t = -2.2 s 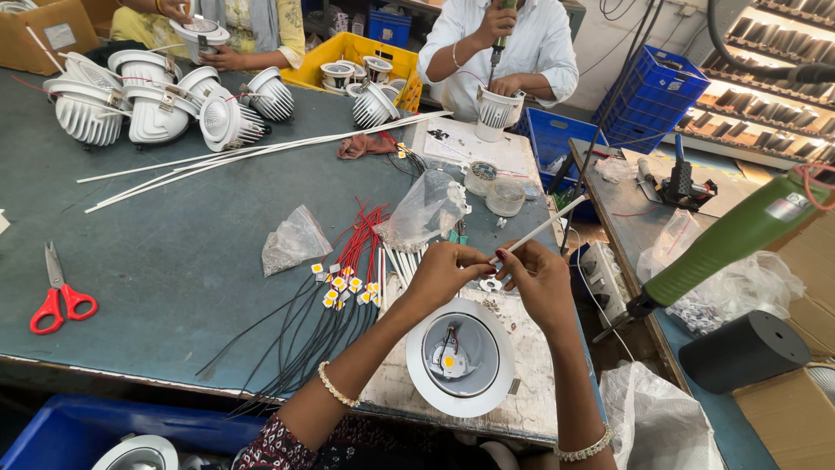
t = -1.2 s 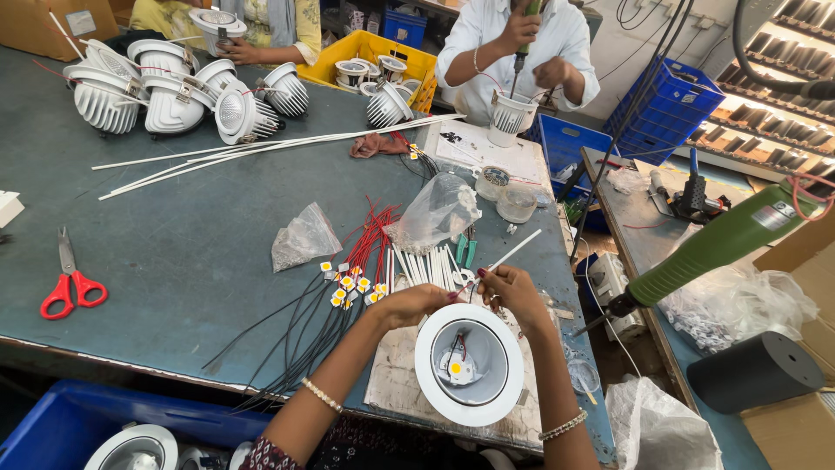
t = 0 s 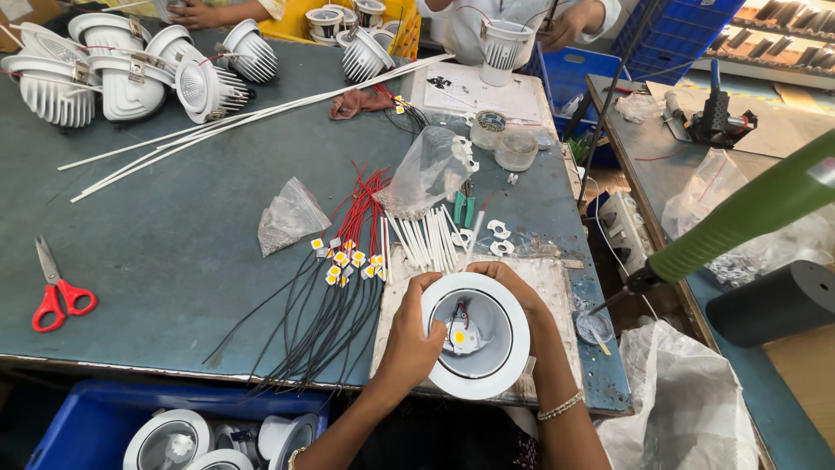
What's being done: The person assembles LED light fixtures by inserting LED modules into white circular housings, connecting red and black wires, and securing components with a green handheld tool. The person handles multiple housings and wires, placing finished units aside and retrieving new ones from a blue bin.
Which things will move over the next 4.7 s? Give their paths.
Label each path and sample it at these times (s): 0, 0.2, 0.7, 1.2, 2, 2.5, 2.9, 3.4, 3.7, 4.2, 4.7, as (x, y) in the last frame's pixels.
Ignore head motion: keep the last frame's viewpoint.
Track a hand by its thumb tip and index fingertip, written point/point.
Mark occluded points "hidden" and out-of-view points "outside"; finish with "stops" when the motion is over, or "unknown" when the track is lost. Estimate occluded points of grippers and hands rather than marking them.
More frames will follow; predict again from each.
short white wire sleeve: (475, 236) (479, 240) (487, 249) (486, 250) hidden hidden (476, 256) (484, 253) (481, 253) (487, 255) (487, 255)
left hand: (438, 321)/(436, 278) (438, 324)/(441, 280) (437, 322)/(444, 282) (439, 322)/(445, 282) (440, 324)/(448, 283) (440, 324)/(447, 282) (440, 323)/(446, 282) (439, 324)/(447, 281) (460, 322)/(458, 313) (450, 324)/(449, 319) (442, 336)/(446, 321)
right hand: (466, 288)/(455, 287) (467, 311)/(455, 309) (472, 295)/(464, 293) (472, 286)/(465, 286) (474, 295)/(471, 296) (475, 290)/(468, 291) (480, 285)/(466, 286) (473, 298)/(468, 298) (480, 286)/(469, 283) (496, 281)/(488, 276) (487, 331)/(485, 320)

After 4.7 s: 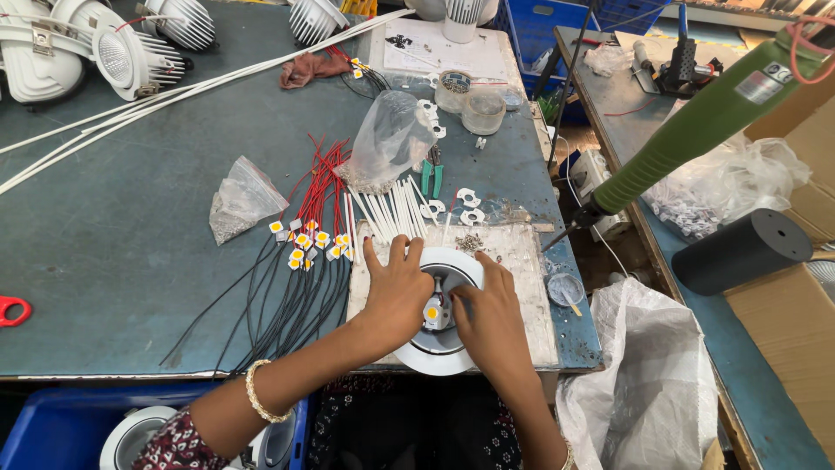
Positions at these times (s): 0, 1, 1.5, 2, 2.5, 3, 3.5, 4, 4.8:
left hand: (411, 310)/(414, 294) (416, 291)/(422, 289) (421, 293)/(425, 287) (424, 298)/(426, 286) (427, 299)/(429, 286) (429, 285)/(443, 286) (429, 266)/(440, 267) (429, 264)/(441, 268) (434, 262)/(449, 263)
right hand: (454, 301)/(452, 290) (451, 307)/(451, 302) (439, 317)/(438, 303) (432, 309)/(448, 305) (442, 316)/(440, 307) (439, 321)/(441, 306) (439, 321)/(436, 302) (438, 320)/(436, 302) (436, 318)/(432, 293)

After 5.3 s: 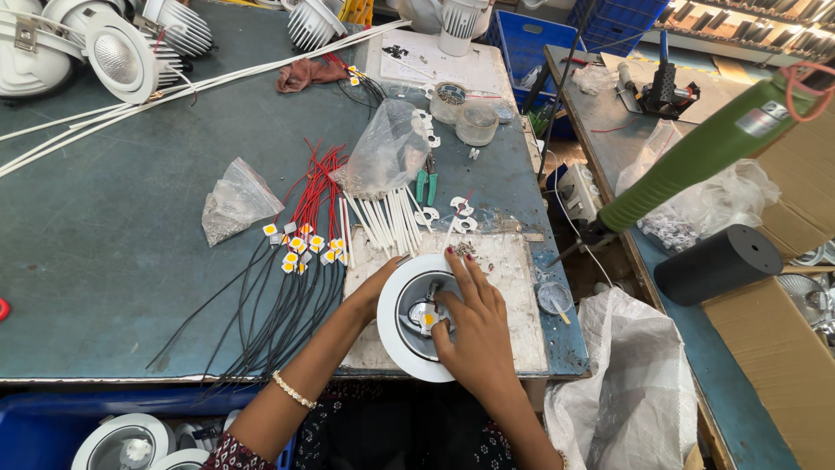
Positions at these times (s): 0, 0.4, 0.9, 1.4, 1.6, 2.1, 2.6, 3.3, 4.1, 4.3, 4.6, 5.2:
left hand: (433, 270)/(447, 271) (425, 268)/(439, 267) (399, 287)/(414, 263) (407, 300)/(413, 258) (394, 242)/(403, 235) (415, 238)/(409, 216) (408, 226)/(408, 216) (413, 214)/(410, 208) (450, 250)/(451, 245) (457, 251)/(456, 246) (459, 251)/(457, 246) (463, 250)/(464, 244)
right hand: (440, 324)/(438, 303) (439, 328)/(435, 311) (446, 326)/(440, 309) (485, 304)/(474, 295) (515, 283)/(505, 274) (500, 288)/(491, 285) (499, 292)/(490, 290) (489, 280)/(488, 270) (469, 253)/(470, 250) (469, 252)/(471, 249) (465, 253)/(470, 250) (475, 254)/(471, 248)

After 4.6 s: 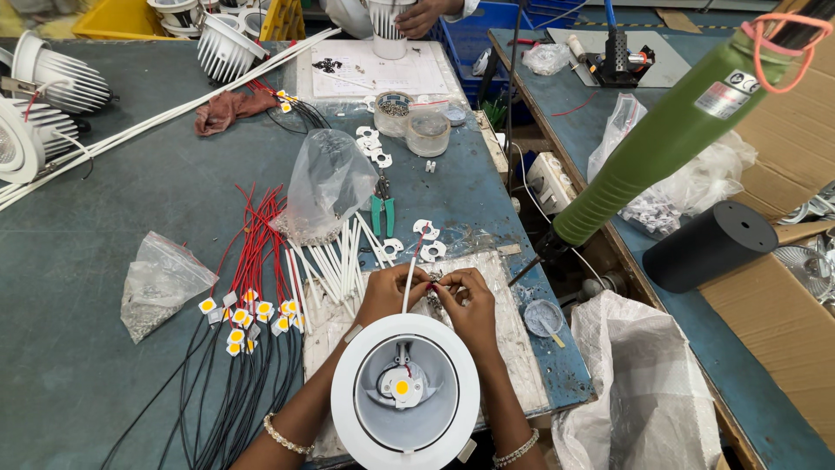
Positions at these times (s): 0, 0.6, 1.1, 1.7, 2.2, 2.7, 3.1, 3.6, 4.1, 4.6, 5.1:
white round light housing: (404, 390) (404, 390) (404, 390) (404, 390) (404, 390) (404, 390) (404, 390) (404, 390) (423, 398) stops
left hand: (430, 288)/(427, 281) (433, 287)/(434, 279) (417, 279)/(423, 272) (417, 280)/(420, 275) (430, 287)/(431, 282) (425, 283)/(425, 275) (418, 293)/(420, 280) (310, 289)/(302, 274) (427, 380)/(428, 372) (420, 378)/(421, 370) (420, 380)/(421, 372)
right hand: (437, 288)/(442, 284) (448, 288)/(443, 280) (444, 292)/(446, 284) (436, 288)/(434, 282) (439, 286)/(442, 282) (436, 282)/(435, 277) (431, 286)/(430, 282) (464, 285)/(456, 284) (470, 283)/(459, 286) (473, 285)/(461, 287) (807, 218)/(812, 167)

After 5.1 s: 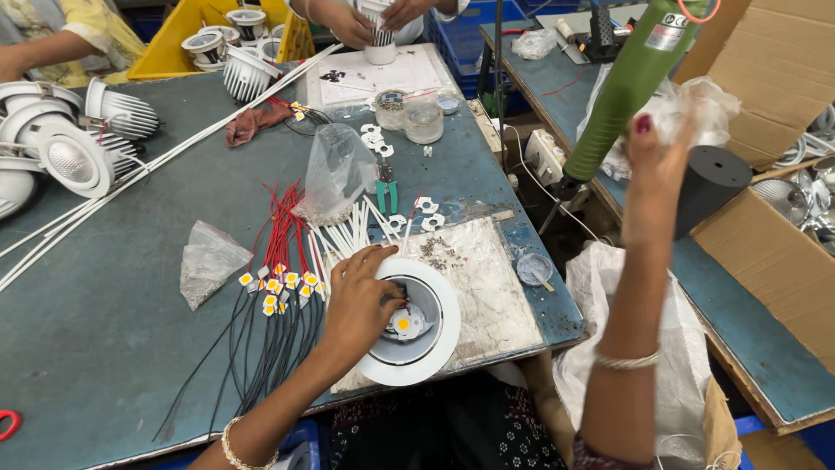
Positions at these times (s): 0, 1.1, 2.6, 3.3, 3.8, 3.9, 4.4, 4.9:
green electric screwdriver: (626, 85) (574, 152) (482, 174) (483, 172) (472, 168) (463, 171) (439, 179) (477, 162)
right hand: (653, 118)/(674, 84) (609, 203)/(492, 201) (495, 205)/(436, 200) (499, 205)/(437, 198) (478, 201)/(423, 196) (466, 212)/(414, 200) (445, 217)/(400, 202) (489, 190)/(431, 189)

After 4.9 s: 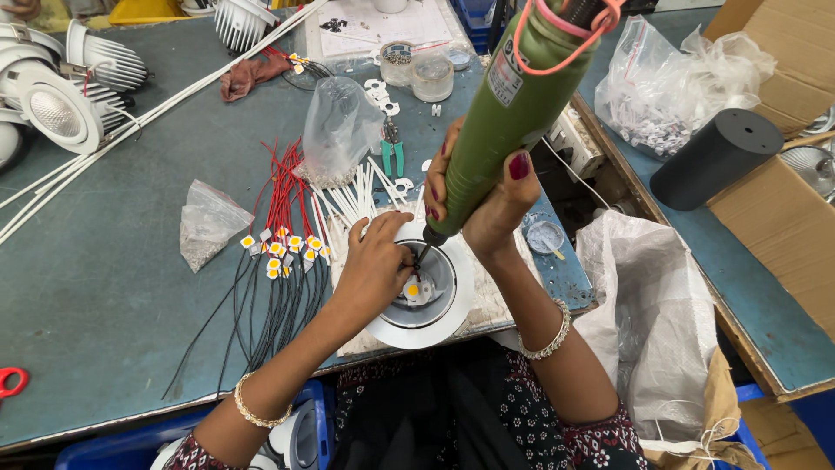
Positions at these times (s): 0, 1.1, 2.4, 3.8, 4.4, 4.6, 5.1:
green electric screwdriver: (502, 120) (544, 108) (650, 120) (602, 151) (598, 148) (586, 150) (559, 149)
left hand: (407, 274)/(405, 271) (415, 276)/(413, 256) (425, 315)/(399, 297) (375, 300)/(370, 286) (398, 275)/(398, 274) (396, 278)/(398, 274) (408, 275)/(403, 270)
right hand: (524, 150)/(453, 149) (572, 138)/(482, 147) (754, 158)/(558, 172) (709, 193)/(564, 172) (626, 195)/(521, 167) (616, 185)/(514, 170) (593, 190)/(500, 173)

